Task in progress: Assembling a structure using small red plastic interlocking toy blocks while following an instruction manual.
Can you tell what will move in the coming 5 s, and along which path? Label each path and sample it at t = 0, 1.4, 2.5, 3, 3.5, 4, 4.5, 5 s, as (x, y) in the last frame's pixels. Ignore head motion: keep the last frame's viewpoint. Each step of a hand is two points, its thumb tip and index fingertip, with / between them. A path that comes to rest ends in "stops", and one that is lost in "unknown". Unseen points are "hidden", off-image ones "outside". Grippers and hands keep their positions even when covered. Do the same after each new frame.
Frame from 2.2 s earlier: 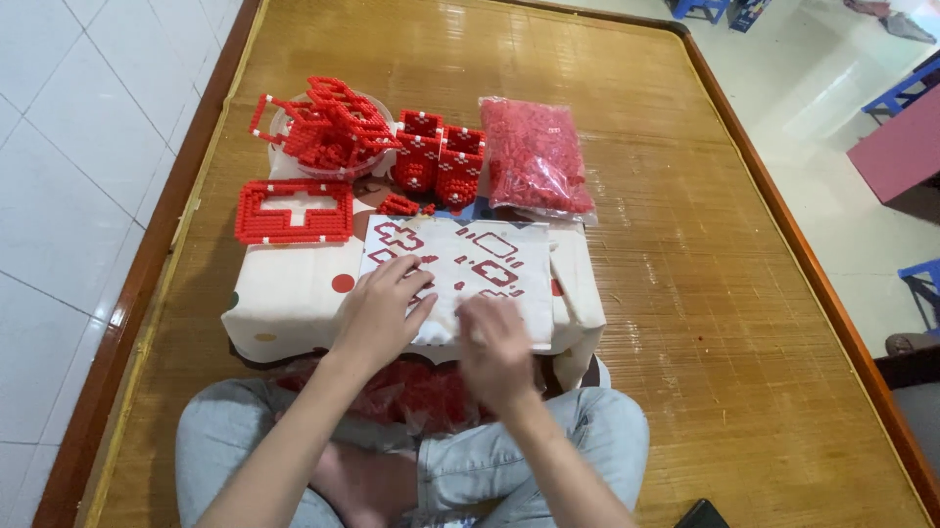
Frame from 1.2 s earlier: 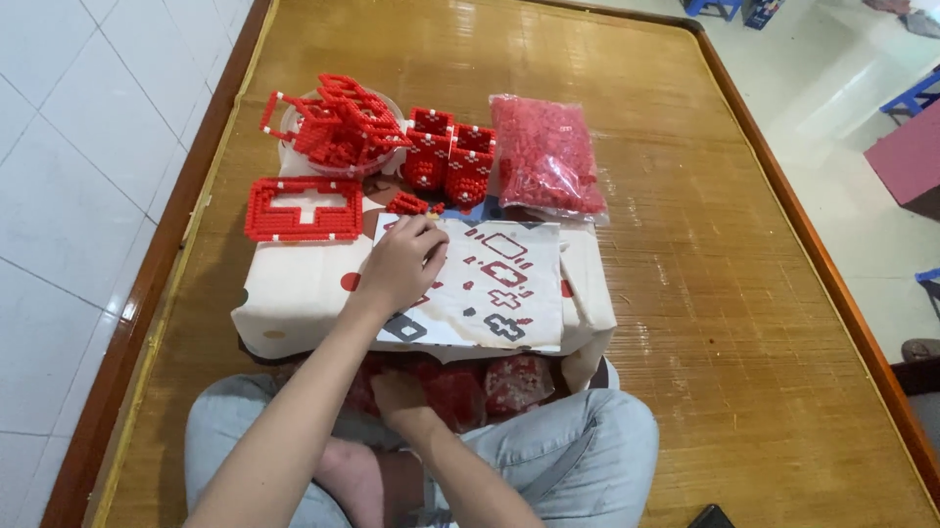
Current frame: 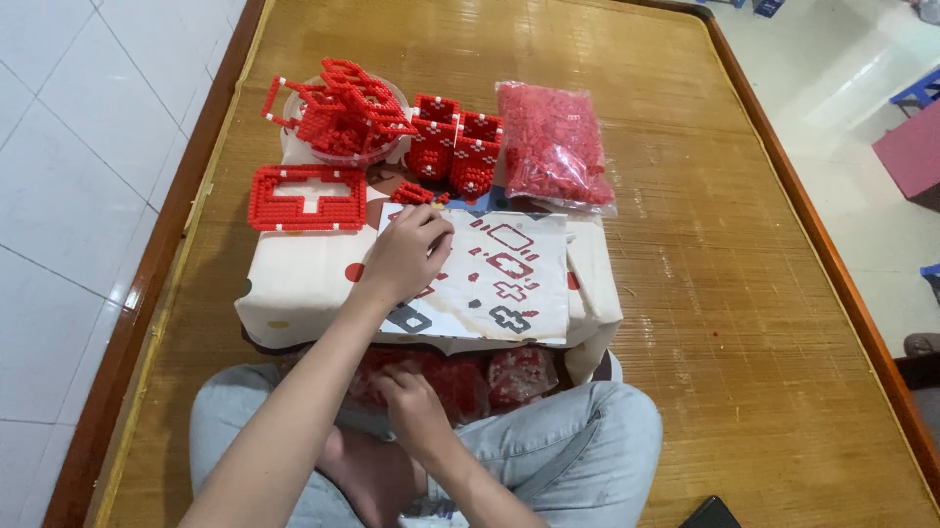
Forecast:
left hand: (447, 238)/(448, 235) (453, 253)/(462, 245) stops
right hand: (388, 399)/(376, 379) (475, 249)/(470, 237) (468, 253)/(466, 239) stops

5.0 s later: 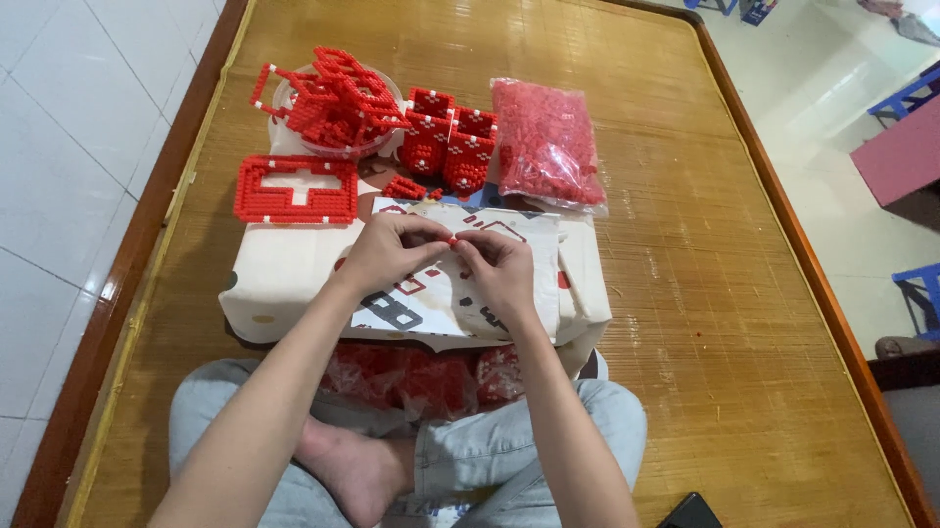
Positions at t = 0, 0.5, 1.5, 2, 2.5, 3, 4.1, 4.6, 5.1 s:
small white plastic hammer: (568, 273) (568, 272) (481, 254) (473, 255) (473, 255) (478, 251) stops
right hand: (461, 247)/(456, 237) (554, 259)/(576, 244) (485, 273)/(484, 246) (481, 280)/(479, 251) (480, 278)/(477, 248) (482, 274)/(481, 242) stops

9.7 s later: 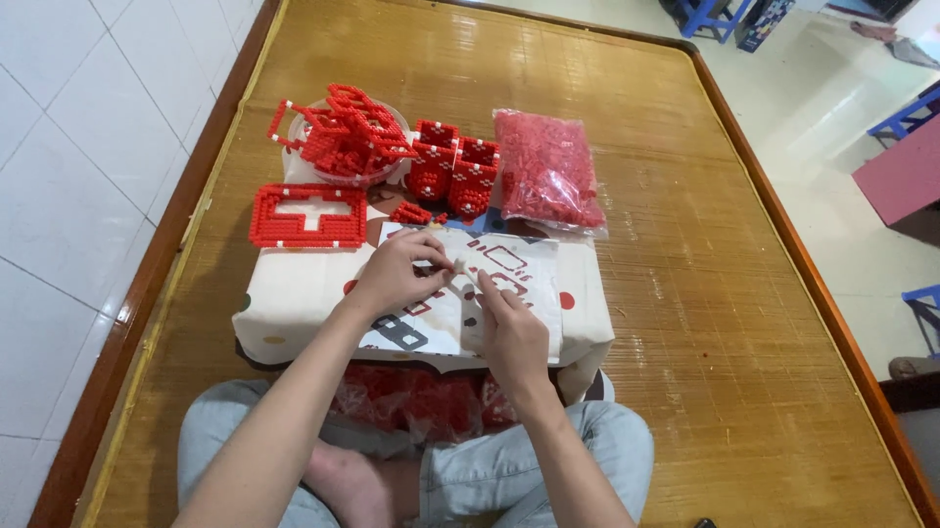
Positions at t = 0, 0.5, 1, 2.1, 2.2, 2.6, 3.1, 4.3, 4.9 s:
small white plastic hammer: (474, 279) (480, 277) (476, 277) (481, 273) (480, 272) (476, 276) (523, 264) (567, 275) (566, 282)
short red block strip: (452, 271) (456, 270) (454, 269) (460, 270) (460, 269) (455, 272) (461, 271) (452, 252) (448, 250)
left hand: (451, 275)/(452, 267) (450, 275)/(452, 267) (449, 274)/(453, 267) (453, 276)/(452, 269) (450, 275)/(452, 267) (450, 275)/(453, 267) (448, 277)/(449, 270) (437, 262)/(444, 255) (436, 257)/(443, 248)
right hand: (483, 298)/(479, 269) (484, 295)/(484, 268) (485, 297)/(480, 267) (486, 294)/(485, 266) (486, 294)/(484, 266) (484, 295)/(481, 266) (523, 283)/(521, 265) (555, 304)/(555, 286) (411, 383)/(408, 370)

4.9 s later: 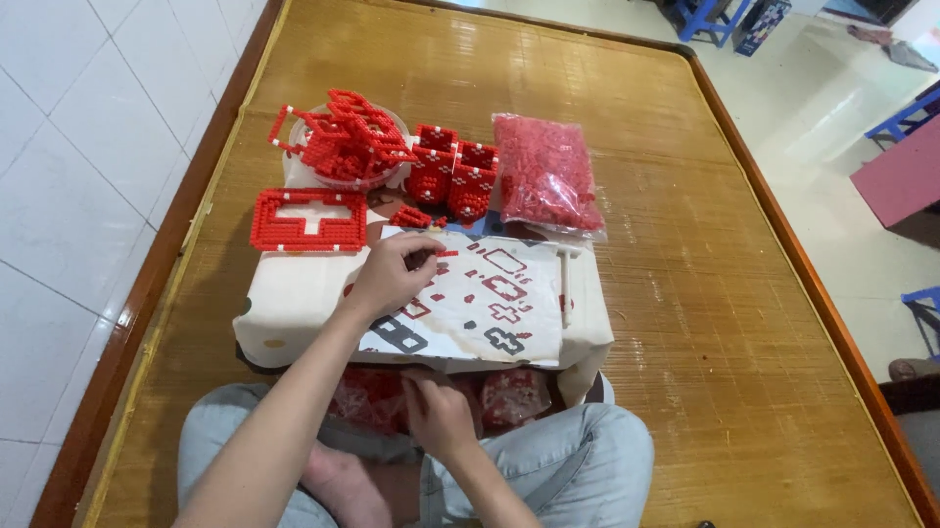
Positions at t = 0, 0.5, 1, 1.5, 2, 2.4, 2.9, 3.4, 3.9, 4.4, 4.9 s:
right hand: (410, 387)/(407, 374) (389, 406)/(385, 410) (391, 413)/(386, 408) (392, 408)/(387, 397) (410, 384)/(411, 377) (450, 313)/(441, 311) (456, 258)/(449, 251) (453, 262)/(453, 253) stops

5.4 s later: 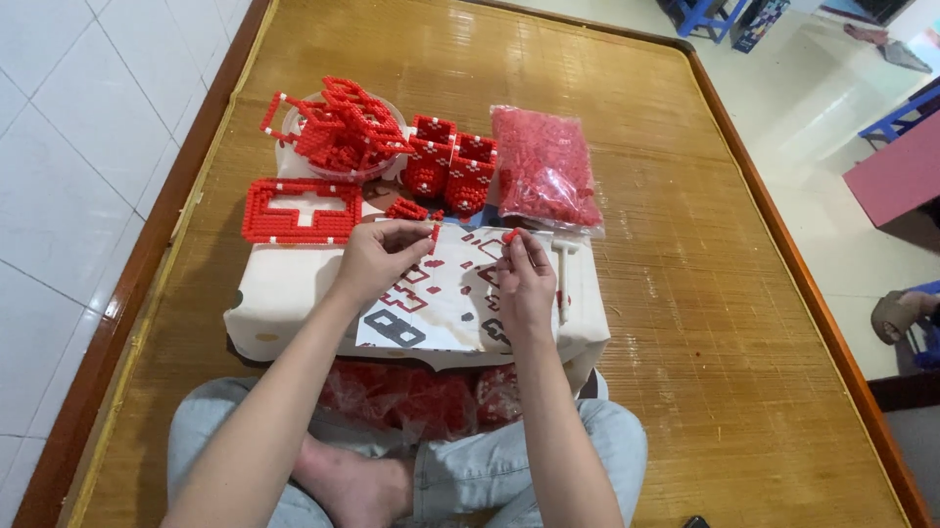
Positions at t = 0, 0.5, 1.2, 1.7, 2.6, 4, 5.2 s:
short red block strip: (435, 238) (440, 247) (446, 253) stops
small red block: (510, 236) (456, 256) (450, 259) stops
left hand: (431, 248)/(431, 233) (435, 255)/(438, 240) (438, 263)/(442, 250) stops
right hand: (517, 240)/(519, 230) (456, 261)/(462, 248) (451, 265)/(454, 255) stops

